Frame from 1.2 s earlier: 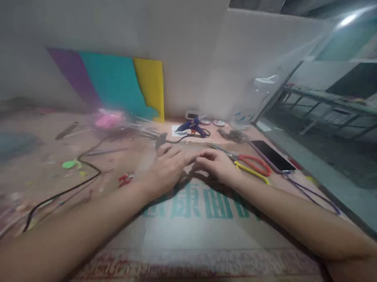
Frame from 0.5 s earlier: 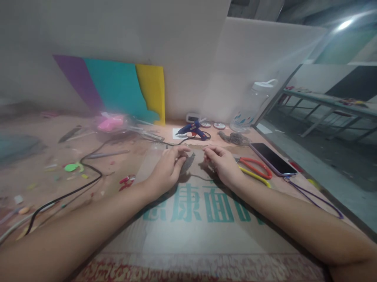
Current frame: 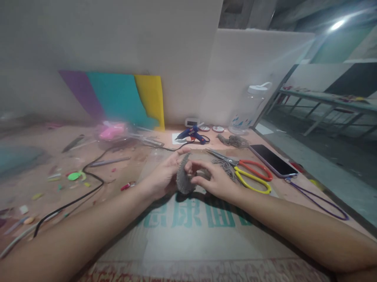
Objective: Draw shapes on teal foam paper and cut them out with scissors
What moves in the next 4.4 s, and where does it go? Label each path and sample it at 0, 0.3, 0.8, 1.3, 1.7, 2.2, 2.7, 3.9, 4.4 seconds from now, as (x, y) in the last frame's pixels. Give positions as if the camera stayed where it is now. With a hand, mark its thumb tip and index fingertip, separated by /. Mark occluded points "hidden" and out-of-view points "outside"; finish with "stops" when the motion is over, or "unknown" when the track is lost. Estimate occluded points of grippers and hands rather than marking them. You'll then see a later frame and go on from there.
gray yarn-wrapped crescent moon: (183, 178) (184, 174) (183, 201) (182, 203) (183, 202) (185, 204) (183, 195) (187, 188) (195, 179)
left hand: (194, 167)/(190, 151) (187, 150)/(187, 152) (194, 162)/(192, 175) (193, 165)/(191, 180) (191, 165)/(189, 180) (191, 170)/(189, 184) (189, 163)/(188, 176) (190, 161)/(187, 165) (190, 161)/(186, 159)
right hand: (190, 177)/(185, 167) (191, 173)/(192, 178) (198, 161)/(194, 161) (194, 168)/(193, 167) (196, 166)/(191, 167) (193, 169)/(193, 170) (198, 159)/(188, 162) (210, 151)/(209, 157) (248, 174)/(240, 164)

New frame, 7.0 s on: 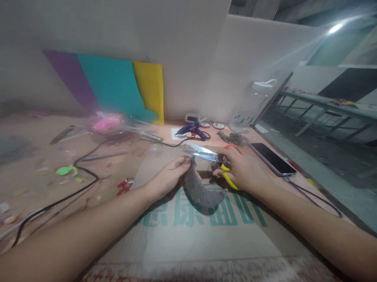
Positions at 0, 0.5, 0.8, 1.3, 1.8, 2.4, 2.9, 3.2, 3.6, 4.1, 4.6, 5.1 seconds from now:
gray yarn-wrapped crescent moon: (201, 193) (196, 190) (190, 187) (186, 188) (187, 186) (202, 181) (202, 181) (202, 181) (201, 181) (186, 192) (180, 207) (190, 192)
scissors with red and yellow handles: (222, 160) (225, 157) (222, 159) (221, 161) (224, 159) (220, 160) (219, 160) (219, 160) (227, 155) (228, 154) (234, 158) (232, 158)
left hand: (197, 161)/(192, 167) (194, 157)/(191, 164) (193, 158)/(189, 164) (188, 159)/(191, 164) (190, 158)/(190, 162) (197, 162)/(190, 156) (198, 162)/(192, 159) (197, 162)/(193, 159) (196, 160)/(189, 157) (196, 159)/(189, 160) (204, 175)/(199, 175) (198, 172)/(197, 172)
right hand: (214, 167)/(217, 156) (217, 164)/(220, 153) (216, 167)/(220, 157) (214, 169)/(218, 159) (217, 166)/(219, 153) (225, 165)/(218, 153) (226, 163)/(219, 154) (226, 163)/(219, 156) (219, 161)/(222, 149) (229, 160)/(225, 148) (209, 177)/(206, 169) (233, 158)/(227, 151)

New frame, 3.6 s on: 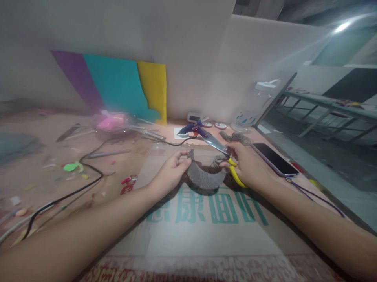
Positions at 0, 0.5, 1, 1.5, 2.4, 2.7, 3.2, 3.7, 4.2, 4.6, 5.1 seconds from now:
gray yarn-wrapped crescent moon: (203, 179) (188, 190) (183, 205) (192, 190) (196, 165) (198, 164) (196, 166) (198, 171) (199, 170) (204, 169) (202, 168)
scissors with red and yellow handles: (229, 154) (230, 153) (236, 157) (233, 158) (245, 144) (230, 163) (228, 167) (229, 169) (226, 168) (230, 160) (241, 155)
left hand: (198, 159)/(191, 156) (199, 158)/(191, 159) (206, 173)/(201, 174) (200, 171)/(199, 171) (192, 163)/(192, 163) (188, 159)/(188, 158) (186, 161)/(188, 157) (193, 167)/(192, 159) (196, 167)/(191, 161) (192, 163)/(191, 161) (192, 172)/(197, 175)
right hand: (221, 160)/(224, 149) (230, 159)/(227, 148) (212, 175)/(209, 168) (235, 157)/(229, 151) (236, 155)/(234, 142) (221, 177)/(219, 157) (217, 181)/(218, 164) (217, 181)/(217, 164) (218, 182)/(220, 167) (221, 170)/(220, 156) (242, 159)/(239, 150)

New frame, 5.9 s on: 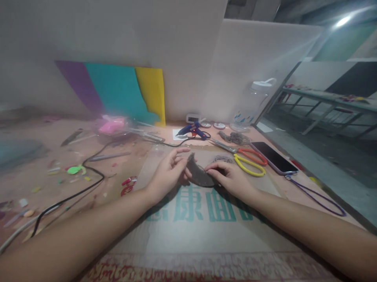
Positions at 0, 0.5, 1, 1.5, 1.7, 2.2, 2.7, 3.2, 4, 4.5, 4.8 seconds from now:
gray yarn-wrapped crescent moon: (199, 175) (198, 172) (198, 180) (201, 176) (200, 178) (199, 182) (202, 177) (207, 160) (203, 176) (203, 172) (201, 177)
left hand: (191, 159)/(189, 152) (193, 165)/(188, 157) (191, 156)/(187, 159) (187, 153)/(183, 149) (193, 154)/(192, 158) (195, 159)/(193, 162) (197, 162)/(192, 165) (201, 168)/(191, 162) (204, 178)/(196, 176) (201, 174)/(196, 174) (200, 169)/(192, 179)
right hand: (208, 170)/(205, 174) (205, 175)/(202, 168) (202, 192)/(193, 167) (210, 175)/(200, 170) (209, 177)/(198, 173) (209, 180)/(197, 176) (208, 174)/(202, 170) (209, 162)/(209, 168) (206, 167)/(212, 177) (203, 172)/(210, 180) (204, 173)/(212, 183)

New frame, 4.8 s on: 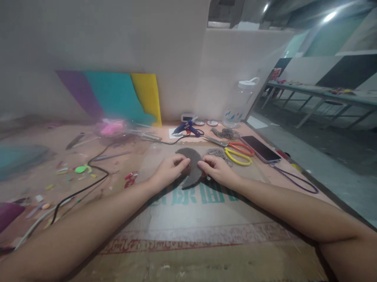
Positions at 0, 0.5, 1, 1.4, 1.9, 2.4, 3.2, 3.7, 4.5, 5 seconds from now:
gray yarn-wrapped crescent moon: (194, 168) (190, 165) (189, 157) (192, 160) (192, 160) (192, 154) (190, 157) (179, 148) stops
left hand: (193, 160)/(187, 170) (192, 163)/(192, 167) (189, 155)/(189, 164) (196, 161)/(192, 164) (196, 162)/(190, 160) (197, 164)/(187, 164) (193, 157)/(185, 158) (183, 148)/(177, 150) stops
right hand: (196, 164)/(204, 173) (198, 170)/(192, 167) (201, 167)/(191, 165) (206, 148)/(206, 159) (207, 148)/(203, 150) (196, 167)/(194, 166) (204, 160)/(206, 165) (205, 150)/(210, 162) (200, 157)/(196, 158) (206, 154)/(203, 149)

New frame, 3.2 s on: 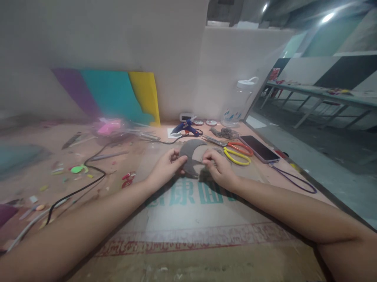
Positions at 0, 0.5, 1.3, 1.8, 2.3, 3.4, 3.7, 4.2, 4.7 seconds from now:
gray yarn-wrapped crescent moon: (188, 157) (178, 148) (179, 147) (178, 147) (178, 145) (183, 157) (183, 162) stops
left hand: (191, 157)/(184, 158) (182, 147)/(175, 150) (180, 149)/(176, 149) (179, 148)/(174, 148) (178, 145)/(175, 147) (183, 157)/(174, 167) (173, 158)/(170, 161) (181, 162)/(177, 166) (183, 166)/(183, 143)
right hand: (203, 160)/(205, 165) (204, 150)/(209, 162) (199, 157)/(194, 157) (205, 154)/(201, 149) (205, 152)/(203, 150) (206, 144)/(203, 146) (204, 147)/(200, 149) (202, 150)/(199, 150) (200, 152)/(197, 152)

